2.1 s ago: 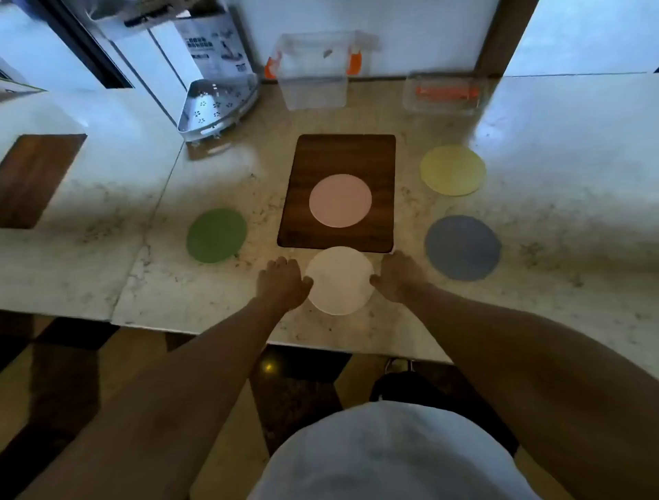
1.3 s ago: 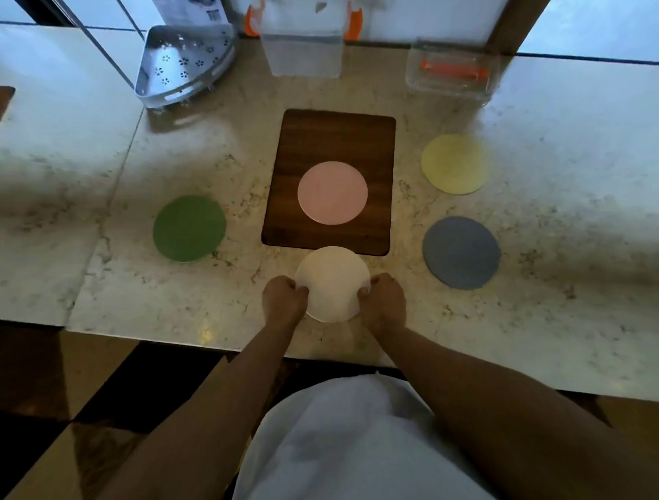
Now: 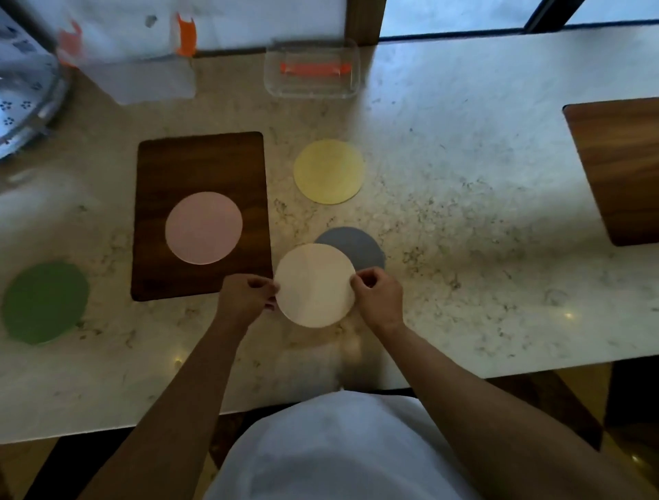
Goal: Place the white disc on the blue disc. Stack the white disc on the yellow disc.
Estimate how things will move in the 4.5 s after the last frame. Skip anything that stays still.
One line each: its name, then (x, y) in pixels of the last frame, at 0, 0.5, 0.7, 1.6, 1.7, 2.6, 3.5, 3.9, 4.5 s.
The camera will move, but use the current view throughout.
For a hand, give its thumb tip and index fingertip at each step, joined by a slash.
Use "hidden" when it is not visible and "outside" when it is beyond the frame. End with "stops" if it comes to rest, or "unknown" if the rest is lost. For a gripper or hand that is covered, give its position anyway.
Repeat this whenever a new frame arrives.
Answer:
white disc: (315, 285) (347, 263) (347, 261) (345, 263) (345, 264) (341, 261) (333, 166) stops
left hand: (278, 284)/(276, 286) (311, 265)/(309, 273) (313, 262)/(310, 269) (312, 261)/(306, 263) (312, 262)/(306, 262) (312, 264)/(303, 255) (302, 174)/(298, 167) (299, 176)/(295, 170) (300, 168)/(297, 173)
right hand: (356, 276)/(355, 278) (383, 253)/(381, 252) (383, 250)/(382, 251) (384, 253)/(382, 251) (384, 252)/(383, 250) (375, 253)/(378, 249) (363, 154)/(362, 150) (360, 155)/(360, 151) (365, 155)/(363, 158)

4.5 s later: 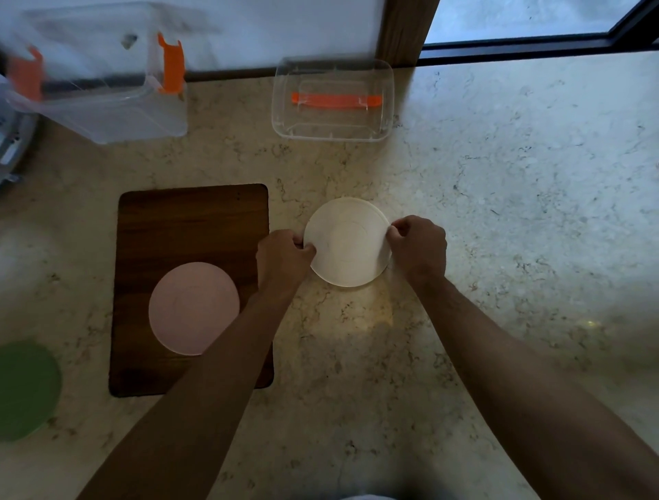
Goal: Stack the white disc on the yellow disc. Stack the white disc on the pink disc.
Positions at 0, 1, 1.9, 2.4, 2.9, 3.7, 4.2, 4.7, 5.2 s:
white disc: (348, 242) (342, 251) (197, 324) (180, 315) (190, 311) (190, 309) (186, 312) (189, 310) (193, 327)
left hand: (311, 242)/(307, 245) (304, 249)/(299, 241) (147, 327)/(145, 324) (137, 323)/(135, 321) (147, 321)/(145, 315) (143, 318)/(148, 318) (142, 318)/(136, 325) (147, 315)/(143, 309) (148, 331)/(151, 325)
right hand: (394, 226)/(391, 226) (384, 242)/(383, 248) (233, 299)/(235, 296) (216, 291)/(223, 288) (224, 286)/(231, 285) (230, 286)/(237, 280) (226, 288)/(227, 299) (222, 284)/(228, 286) (225, 300)/(229, 296)

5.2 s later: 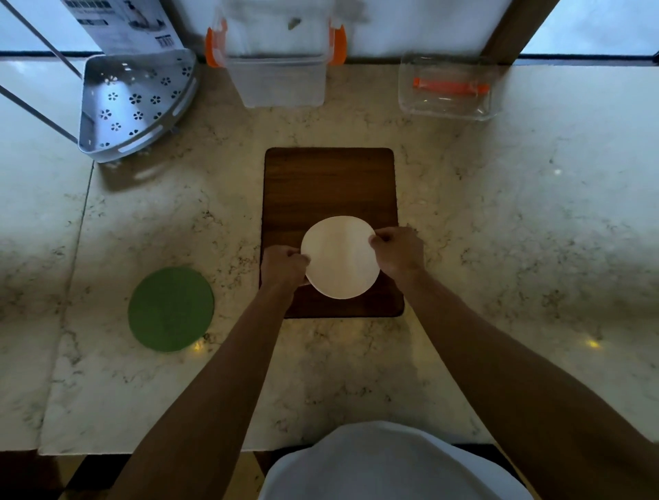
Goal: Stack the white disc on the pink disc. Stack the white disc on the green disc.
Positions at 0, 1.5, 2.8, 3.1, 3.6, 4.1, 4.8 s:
white disc: (341, 258) (224, 306) (162, 311) (163, 310) (161, 311) (163, 312) (203, 312)
left hand: (306, 257)/(302, 255) (181, 315)/(183, 314) (119, 316)/(124, 322) (120, 312)/(122, 325) (123, 315)/(121, 323) (121, 314)/(128, 314) (169, 302)/(171, 301)
right hand: (373, 235)/(371, 235) (252, 280)/(255, 277) (202, 287)/(205, 287) (204, 287)/(209, 292) (200, 289)/(201, 301) (194, 289)/(203, 298) (236, 291)/(243, 291)

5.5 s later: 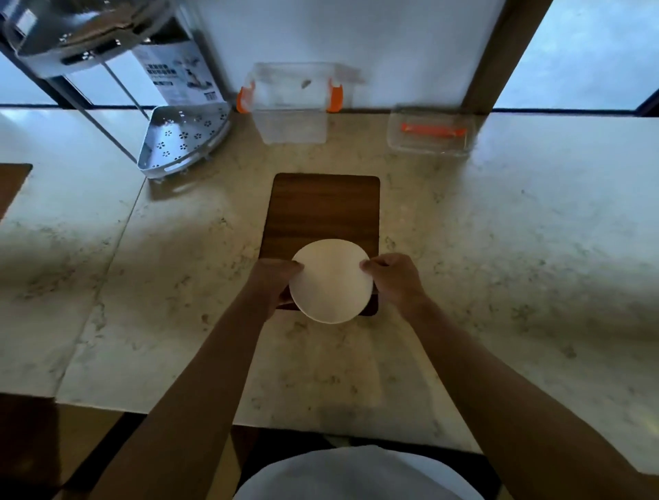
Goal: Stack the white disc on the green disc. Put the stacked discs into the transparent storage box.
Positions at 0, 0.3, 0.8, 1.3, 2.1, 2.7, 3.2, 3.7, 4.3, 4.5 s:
white disc: (331, 280) (332, 278) (278, 244) (271, 177) (277, 40) (281, 70) (286, 74) (286, 72) (286, 76) (287, 78)
left hand: (302, 267)/(299, 264) (303, 262)/(299, 260) (250, 230)/(248, 230) (253, 160)/(249, 169) (259, 51)/(256, 43) (263, 76)/(262, 71) stops
right hand: (363, 261)/(363, 268) (364, 258)/(365, 262) (317, 229)/(318, 231) (306, 166)/(305, 165) (309, 40)/(312, 38) (309, 75)/(313, 69) (315, 82)/(321, 75) (313, 73)/(318, 72) stops

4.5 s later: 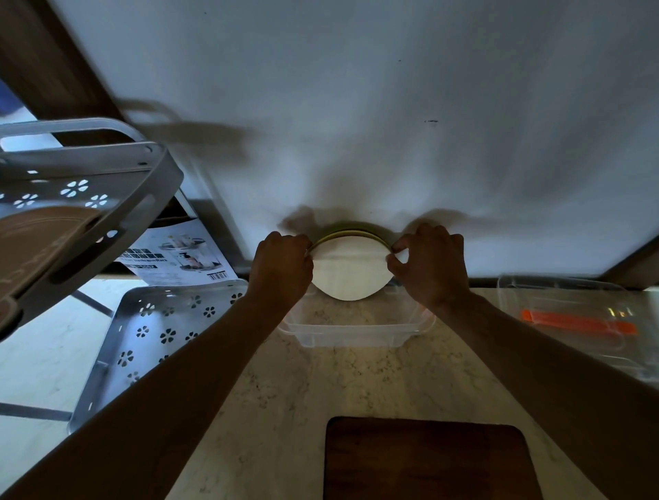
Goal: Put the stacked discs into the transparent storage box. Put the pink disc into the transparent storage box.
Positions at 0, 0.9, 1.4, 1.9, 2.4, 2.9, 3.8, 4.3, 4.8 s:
pink lettered discs with hanging tab: (31, 253) (31, 253) (31, 253) (31, 253) (31, 253) (12, 259) outside outside (400, 499)
left hand: (309, 250)/(306, 248) (312, 248)/(304, 235) (278, 287)/(267, 255) outside outside outside unknown
right hand: (389, 253)/(396, 248) (388, 245)/(398, 235) (357, 269)/(383, 240) (154, 343)/(223, 272) outside/(83, 354) outside unknown

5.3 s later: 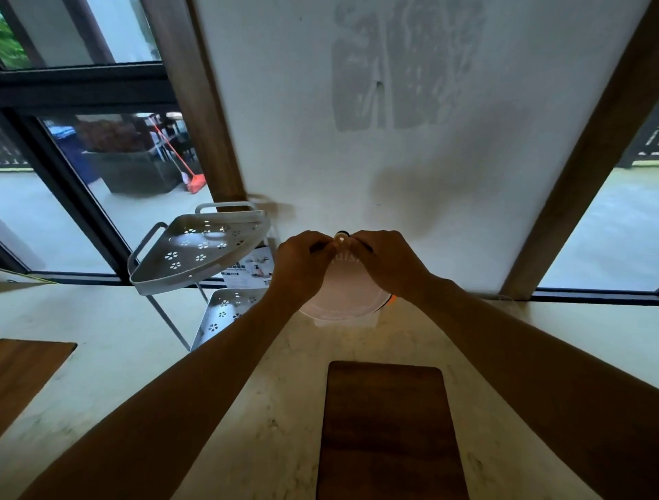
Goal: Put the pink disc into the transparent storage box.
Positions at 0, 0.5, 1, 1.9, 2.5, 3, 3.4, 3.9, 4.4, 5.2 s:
pink lettered discs with hanging tab: (346, 282) (350, 263) (345, 267) (342, 277) (344, 280) (345, 281) (346, 283) (347, 282) (346, 279) (345, 275)
left hand: (336, 238)/(337, 245) (346, 227)/(346, 231) (325, 252)/(326, 251) (324, 263)/(324, 264) (325, 264)/(327, 264) (325, 267)/(324, 265) (327, 272)/(325, 260) (327, 269)/(327, 261) (324, 268)/(329, 265) (328, 265)/(330, 258)
right hand: (345, 238)/(347, 254) (363, 239)/(360, 242) (356, 248)/(354, 249) (350, 260)/(350, 258) (350, 263)/(351, 262) (356, 269)/(362, 259) (360, 270)/(362, 259) (360, 270)/(363, 262) (359, 268)/(361, 264) (361, 262)/(363, 259)

